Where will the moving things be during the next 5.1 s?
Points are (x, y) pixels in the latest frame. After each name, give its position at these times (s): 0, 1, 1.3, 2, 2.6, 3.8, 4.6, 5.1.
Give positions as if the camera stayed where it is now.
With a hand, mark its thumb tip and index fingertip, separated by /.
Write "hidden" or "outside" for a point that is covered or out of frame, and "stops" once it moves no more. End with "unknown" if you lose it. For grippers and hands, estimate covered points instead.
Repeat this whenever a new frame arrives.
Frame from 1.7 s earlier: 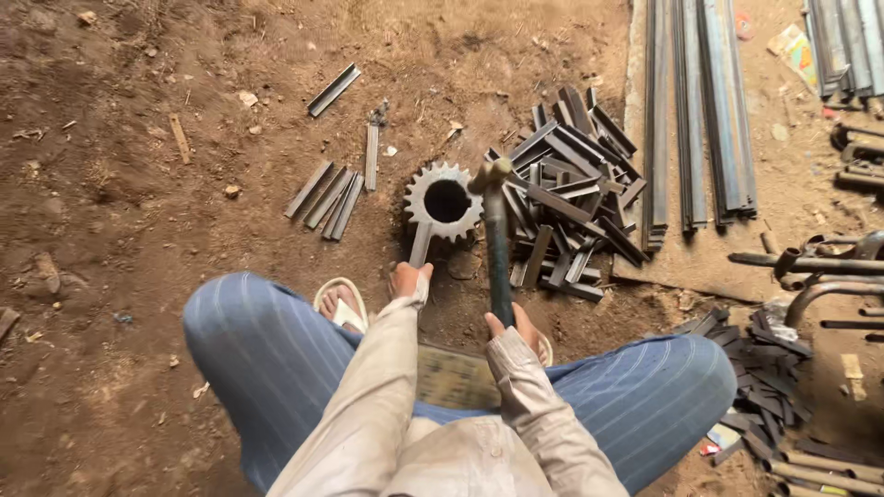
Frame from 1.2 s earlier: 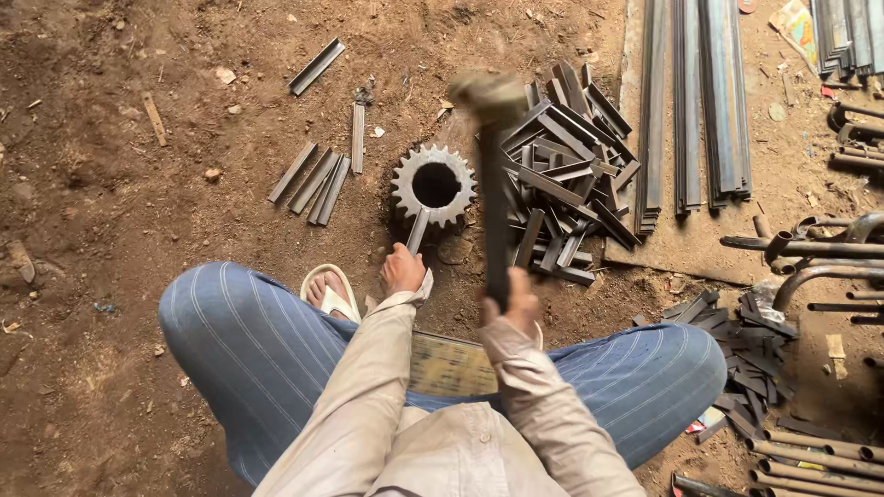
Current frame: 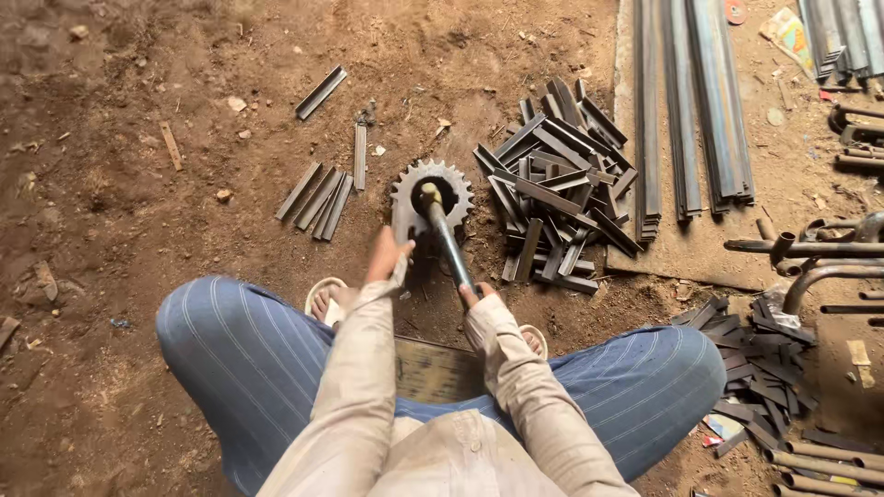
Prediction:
ball-peen hammer: (445, 235) (480, 225) (509, 223) (569, 218) (467, 234) (464, 252) stops
short angle iron piece: (401, 221) (425, 250) (427, 248) (421, 245) (428, 249) (420, 193) (432, 189) (426, 203)
left hand: (416, 237)/(399, 227) (432, 258)/(418, 258) (433, 259)/(418, 258) (432, 253)/(414, 264) (437, 257)/(420, 264) (420, 196)/(423, 193) (431, 186)/(438, 186) (438, 227)/(417, 217)
right hand: (462, 292)/(468, 295) (463, 284)/(476, 269) (471, 293)/(482, 276) (491, 261)/(494, 242) (466, 286)/(474, 290) (464, 303)/(473, 318) stops

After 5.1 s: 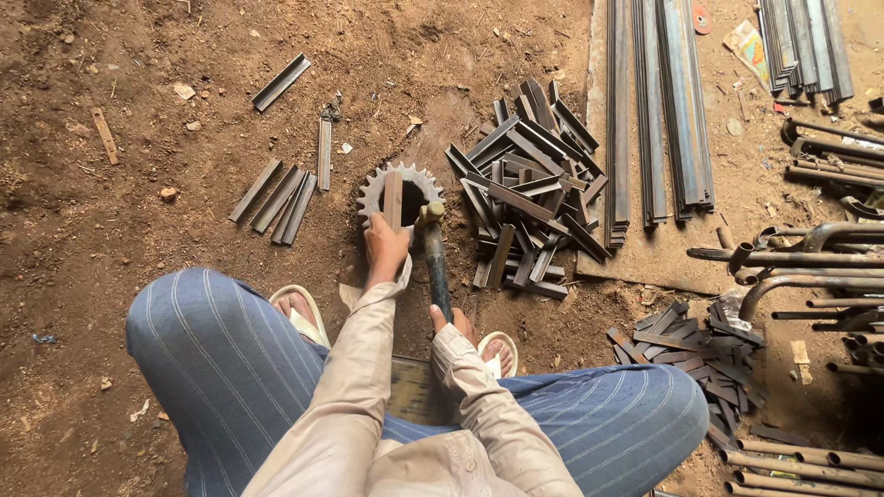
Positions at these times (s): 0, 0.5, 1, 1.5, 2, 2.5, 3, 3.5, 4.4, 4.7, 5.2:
ball-peen hammer: (435, 257) (437, 255) (445, 227) (577, 180) (460, 214) (455, 233) (451, 235) (456, 240) (459, 232) (441, 246) (444, 278)
short angle iron piece: (392, 202) (401, 195) (409, 199) (409, 207) (401, 204) (396, 208) (410, 191) (399, 202) (404, 204) (420, 196) hidden
left hand: (405, 227)/(384, 216) (401, 228)/(390, 230) (408, 229)/(402, 233) (400, 237)/(398, 244) (404, 240)/(391, 239) (388, 231)/(396, 237) (414, 187)/(412, 195) (399, 242)/(395, 234) (393, 238)/(391, 230) (419, 206)/(417, 192) (341, 208)/(342, 211)
right hand: (436, 308)/(445, 323) (434, 310)/(446, 324) (437, 286)/(449, 283) (501, 259)/(505, 250) (461, 280)/(464, 288) (460, 285)/(464, 299) (454, 286)/(459, 301) (447, 293)/(454, 307) (465, 277)/(453, 288) (440, 296)/(442, 299) (476, 329)/(480, 298)

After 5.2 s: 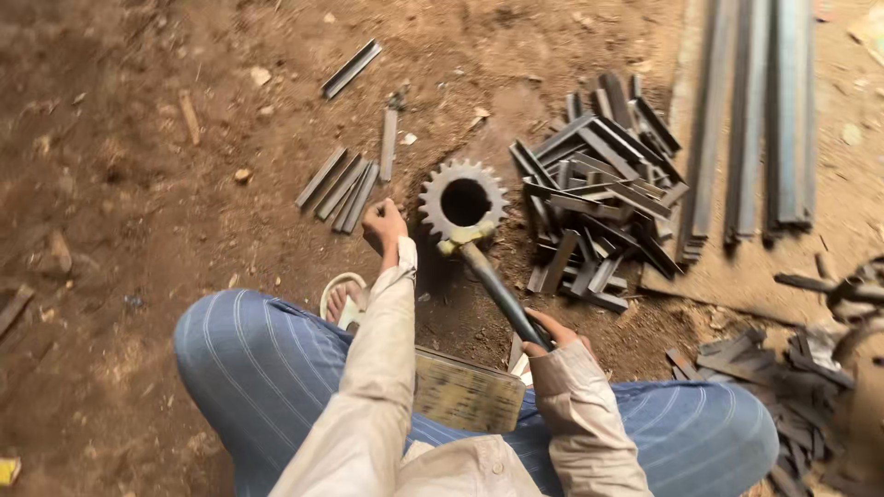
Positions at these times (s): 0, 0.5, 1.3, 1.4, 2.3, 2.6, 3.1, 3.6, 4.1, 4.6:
ball-peen hammer: (490, 283) (496, 261) (478, 271) (477, 282) (476, 231) (563, 200) (496, 244) (666, 197) (499, 250) (503, 244)
short angle iron piece: (360, 199) (365, 180) (420, 217) (421, 229) (427, 242) (435, 245) (441, 245) (438, 247) (438, 249) (475, 133)
left hand: (388, 193)/(389, 196) (362, 221)/(348, 216) (397, 235)/(394, 239) (407, 239)/(397, 250) (423, 269)/(421, 275) (441, 262)/(424, 264) (440, 266)/(425, 265) (437, 268)/(425, 270) (436, 267)/(426, 267) (415, 133)/(445, 128)
right hand: (521, 342)/(527, 308) (535, 304)/(538, 289) (507, 338)/(533, 318) (500, 350)/(522, 335) (478, 313)/(487, 319) (518, 307)/(522, 309) (480, 328)/(493, 328) (575, 333)/(558, 317) (486, 323)/(494, 332) (484, 317)/(497, 325)

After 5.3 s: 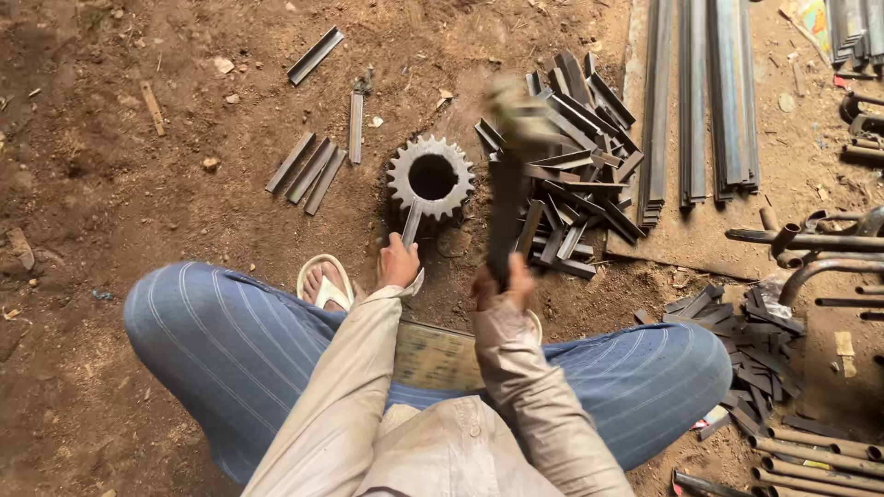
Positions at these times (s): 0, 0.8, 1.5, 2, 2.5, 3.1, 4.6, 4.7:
ball-peen hammer: (510, 179) (534, 175) (475, 214) (498, 193) (490, 174) (439, 218) (469, 215) (481, 198)
short angle iron piece: (412, 225) (435, 239) (413, 225) (415, 227) (413, 224) (413, 225) (427, 165) (423, 167)
left hand: (415, 244)/(401, 242) (437, 257)/(419, 250) (418, 242)/(404, 245) (419, 245)/(406, 248) (419, 247)/(408, 252) (416, 246)/(406, 252) (427, 195)/(423, 184) (425, 209)/(419, 189)
right hand: (480, 266)/(483, 269) (478, 254)/(487, 258) (446, 260)/(457, 264) (465, 257)/(466, 263) (470, 256)/(475, 260) (440, 270)/(449, 273) (454, 267)/(462, 275) (462, 274)/(468, 278)

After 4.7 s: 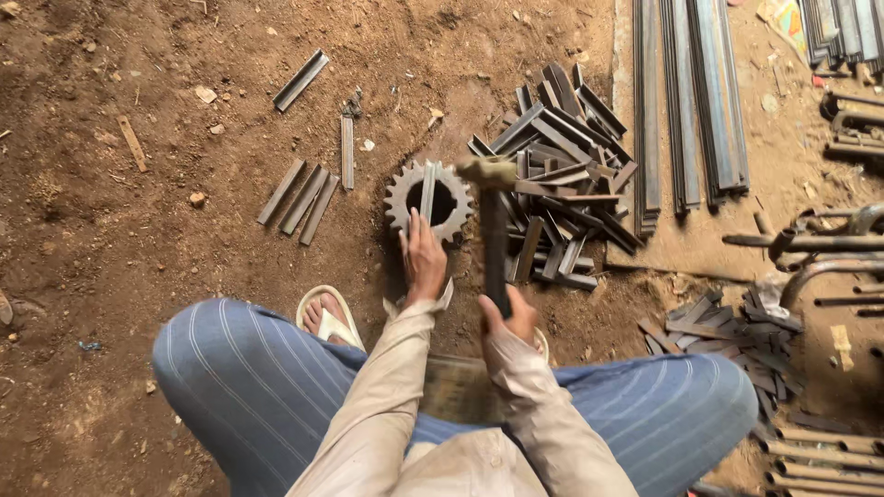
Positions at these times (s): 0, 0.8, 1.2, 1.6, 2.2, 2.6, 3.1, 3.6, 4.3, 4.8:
ball-peen hammer: (495, 228) (583, 197) (491, 219) (478, 245) (456, 266) (460, 266) (450, 292) (447, 271) (580, 274) (446, 247)
short angle iron piece: (427, 195) (434, 202) (432, 201) (420, 179) (487, 183) (539, 186) (539, 186) (539, 186) hidden hidden
short angle iron piece: (319, 211) (319, 211) (319, 211) (319, 211) (319, 211) (319, 211) (324, 210) (359, 164) (409, 241) (411, 252)
left hand: (431, 236)/(424, 218) (429, 238)/(422, 219) (426, 241)/(419, 221) (419, 209)/(415, 203) (384, 188)/(391, 192) (356, 208)/(357, 216) (315, 234)/(312, 231) (357, 200)/(358, 202) (395, 270)/(390, 273) (402, 273)/(393, 279)
right hand: (481, 305)/(486, 308) (515, 262)/(510, 262) (478, 273)/(488, 280) (474, 294)/(485, 293) (487, 324)/(497, 291) (498, 310)/(504, 271) (463, 347)/(479, 309) (462, 312)/(478, 303) (524, 324)/(523, 308) (450, 277)/(453, 284)

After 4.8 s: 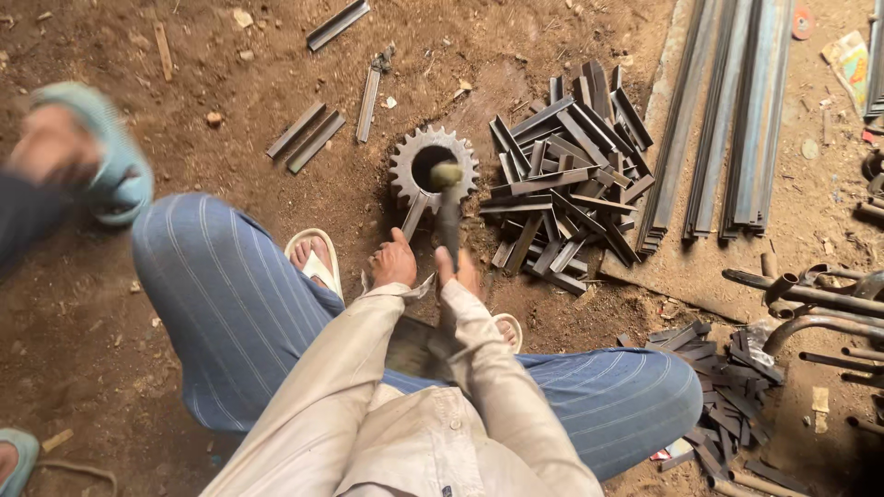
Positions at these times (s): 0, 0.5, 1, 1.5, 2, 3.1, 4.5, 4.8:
ball-peen hammer: (447, 221) (543, 216) (570, 178) (435, 220) (560, 236) (466, 233) (551, 182) (546, 238)
left hand: (402, 238)/(394, 243) (407, 242)/(399, 247) (422, 247)/(411, 250) (422, 248)/(411, 253) (418, 246)/(405, 247) (420, 202)/(432, 211) (423, 247)/(404, 243) (414, 244)/(405, 245)
right hand: (444, 250)/(447, 258) (494, 240)/(481, 238) (521, 230)/(517, 232) (439, 267)/(449, 270) (474, 271)/(475, 268) (451, 277)/(467, 286) (504, 238)/(510, 232) (480, 251)/(491, 239)

